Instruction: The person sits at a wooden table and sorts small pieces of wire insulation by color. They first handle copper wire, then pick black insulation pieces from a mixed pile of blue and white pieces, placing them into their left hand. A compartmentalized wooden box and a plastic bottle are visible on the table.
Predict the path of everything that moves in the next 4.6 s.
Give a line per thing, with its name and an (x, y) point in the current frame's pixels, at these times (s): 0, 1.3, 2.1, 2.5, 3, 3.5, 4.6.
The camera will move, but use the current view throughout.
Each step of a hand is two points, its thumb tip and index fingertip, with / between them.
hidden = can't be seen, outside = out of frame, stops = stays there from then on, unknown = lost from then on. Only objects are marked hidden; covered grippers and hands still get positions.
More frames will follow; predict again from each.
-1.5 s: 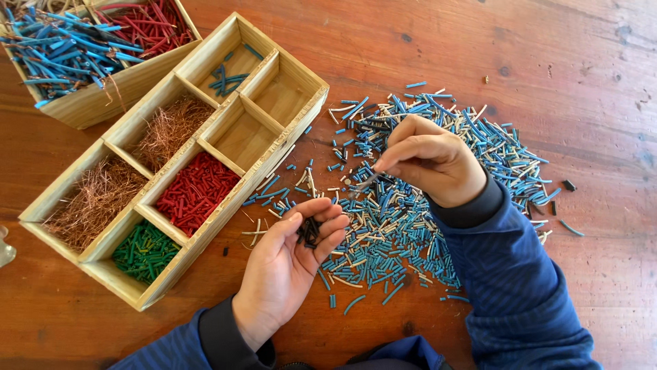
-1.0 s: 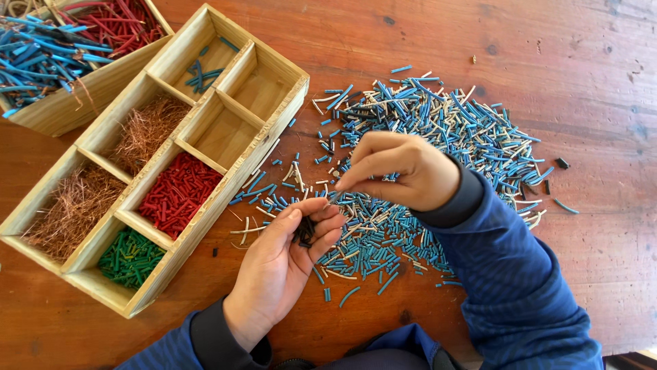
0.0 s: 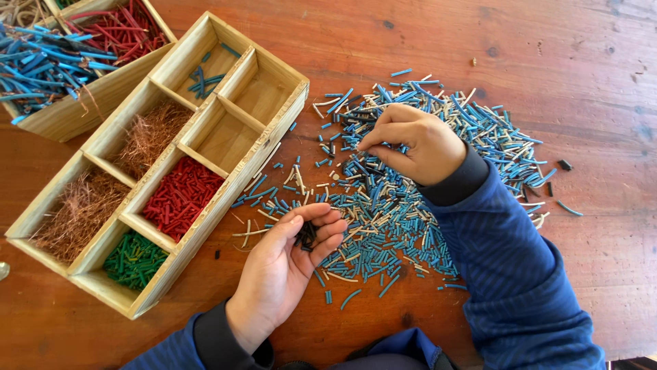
metal tweezers: (357, 151) (345, 151) (346, 168) (350, 163) (344, 138) (368, 174) (354, 148)
bunch of black insulation pieces: (306, 235) (305, 236) (304, 236) (301, 232) (309, 238) (307, 237) (265, 213)
left hand: (300, 219)/(326, 209) (296, 217)/(324, 208) (295, 218)/(325, 207) (289, 213)/(321, 201) (301, 221)/(330, 209) (297, 220)/(327, 206) (254, 203)/(272, 179)
right hand: (369, 148)/(358, 149) (357, 148)/(350, 145) (356, 159)/(350, 159) (357, 168)/(350, 163) (359, 138)/(350, 135) (377, 156)/(372, 156) (368, 143)/(359, 143)

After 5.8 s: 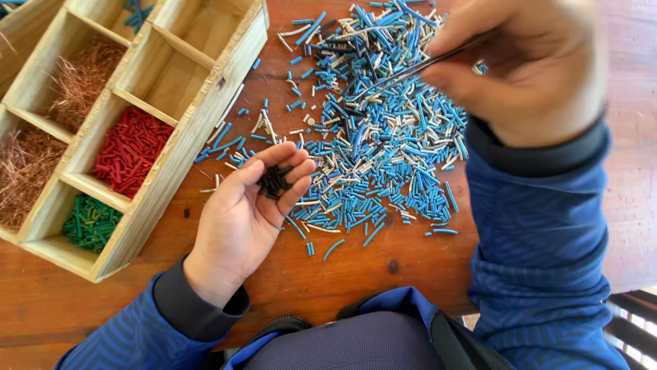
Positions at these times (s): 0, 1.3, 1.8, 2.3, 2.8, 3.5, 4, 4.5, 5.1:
metal tweezers: (423, 66) (385, 165) (374, 154) (352, 178) (382, 128) (376, 137) (363, 164) (356, 155) (376, 109)
bunch of black insulation pieces: (273, 181) (269, 178) (274, 181) (296, 199) (297, 202) (297, 201) (298, 203) (309, 213) (308, 211)
left hand: (262, 165)/(291, 149) (256, 163)/(286, 147) (262, 165)/(293, 152) (285, 179)/(321, 170) (288, 180)/(325, 172) (288, 182)/(323, 174) (290, 183)/(325, 175) (302, 190)/(339, 187) (302, 190)/(338, 187)
right hand: (412, 77)/(434, 57) (385, 162)/(373, 155) (396, 157)/(377, 148) (373, 178)/(361, 180) (382, 133)/(373, 125) (374, 138)/(368, 133) (382, 154)/(374, 151) (376, 161)/(357, 158) (391, 111)/(381, 106)

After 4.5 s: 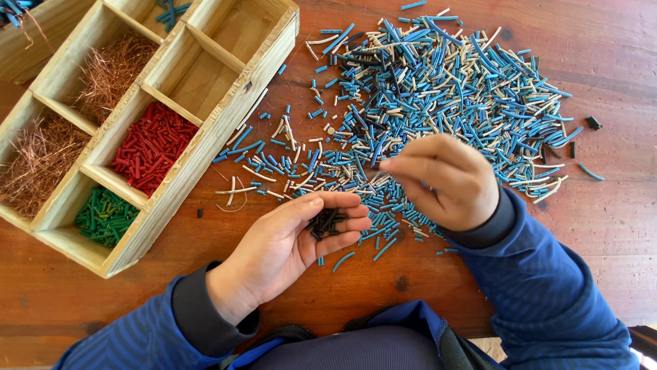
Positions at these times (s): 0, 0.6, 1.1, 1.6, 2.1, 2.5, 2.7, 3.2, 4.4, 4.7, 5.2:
metal tweezers: (378, 169) (399, 123) (403, 177) (395, 170) (412, 155) (415, 171) (424, 197) (401, 174) (414, 186) (402, 158) (315, 194)
bunch of black insulation pieces: (324, 223) (323, 221) (323, 220) (321, 221) (320, 221) (321, 222) (322, 223) (331, 236) (323, 227) (323, 228) (332, 244)
long black insulation piece: hidden hidden hidden hidden hidden hidden hidden (329, 257) (313, 278) (313, 278) hidden
left hand: (320, 199)/(356, 199) (319, 199)/(354, 198) (318, 199)/(354, 197) (315, 196)/(354, 196) (312, 195)/(350, 194) (313, 195)/(352, 196) (315, 197)/(352, 196) (324, 206)/(361, 212) (316, 201)/(352, 201) (316, 202)/(353, 203) (330, 217)/(362, 222)
right hand: (398, 177)/(379, 172) (414, 128)/(404, 121) (409, 162)/(402, 166) (413, 179)/(396, 177) (423, 154)/(417, 153) (429, 161)/(420, 162) (429, 185)/(420, 186) (412, 189)/(396, 182) (427, 181)/(417, 178) (415, 159)/(408, 158) (339, 188)/(318, 184)

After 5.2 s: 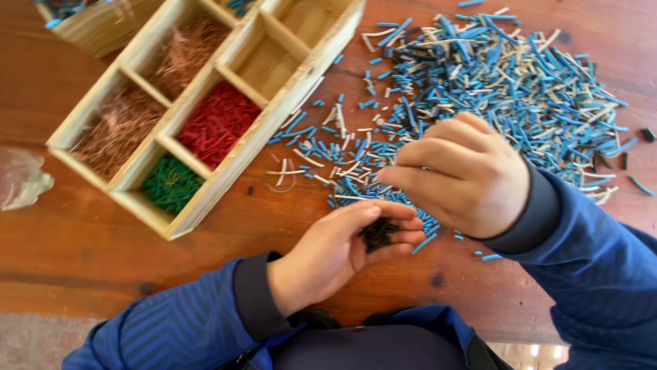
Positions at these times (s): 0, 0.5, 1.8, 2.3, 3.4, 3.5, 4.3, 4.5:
metal tweezers: (375, 180) hidden (366, 267) (488, 177) (481, 148) (481, 146) (479, 151) (477, 150)
bunch of black insulation pieces: (377, 233) (380, 237) (343, 186) (365, 210) stops
left hand: (377, 207)/(408, 214) (383, 205)/(405, 201) (336, 166)/(367, 156) (364, 186)/(398, 189) (357, 183)/(389, 189) (358, 184)/(389, 189) stops
right hand: (401, 175)/(377, 171) (247, 195)/(256, 194) (384, 272)/(378, 262) (484, 198)/(475, 183) (492, 149)/(487, 145) (490, 149)/(487, 146) stops

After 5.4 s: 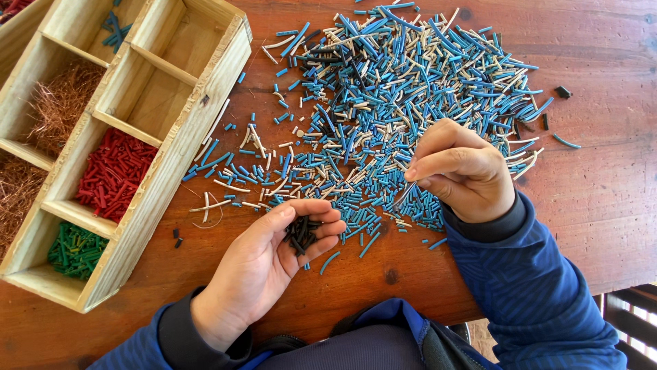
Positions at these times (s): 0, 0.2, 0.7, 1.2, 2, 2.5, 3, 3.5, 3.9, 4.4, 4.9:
metal tweezers: (406, 191) (368, 195) (364, 141) (359, 79) (365, 124) (367, 118) (372, 125) (388, 168) (350, 159) (361, 131) (347, 129)
bunch of black insulation pieces: (302, 233) (309, 239) (325, 249) (305, 235) (303, 235) (303, 235) (303, 237) (305, 239) stops
black insulation piece: hidden (353, 208) (170, 239) stops
left hand: (290, 209)/(327, 207) (298, 212)/(332, 211) (329, 223)/(338, 214) (304, 213)/(337, 212) (294, 215)/(327, 211) (295, 216)/(329, 213) (295, 217)/(328, 214) (297, 218)/(331, 214) stops
right hand: (419, 179)/(408, 176) (386, 180)/(376, 175) (173, 230)/(179, 229) (353, 90)/(346, 80) (379, 120)/(370, 122) (382, 112)/(373, 116) (385, 116)/(376, 116) (392, 153)/(382, 154) (366, 168)/(351, 166) (370, 129)/(361, 128) (361, 127)/(350, 127)

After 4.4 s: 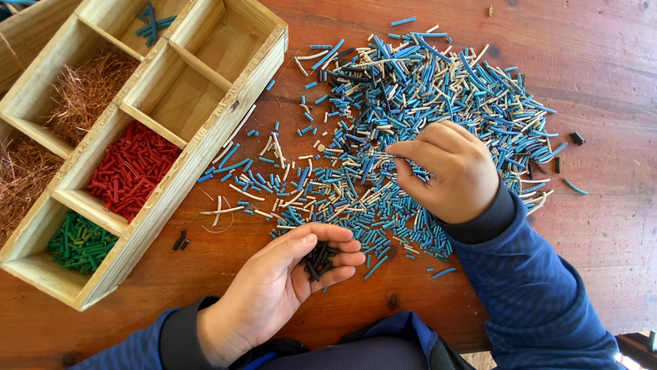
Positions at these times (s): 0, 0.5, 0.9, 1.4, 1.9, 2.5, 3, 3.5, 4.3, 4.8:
metal tweezers: (385, 154) (372, 151) (391, 183) (372, 186) (382, 136) (383, 145) (384, 137) stops
right hand: (395, 154)/(385, 151) (385, 151)/(375, 149) (401, 169)/(392, 168) (387, 195)/(372, 192) (396, 137)/(386, 134) (397, 141)/(387, 140) (396, 136)/(387, 137) stops

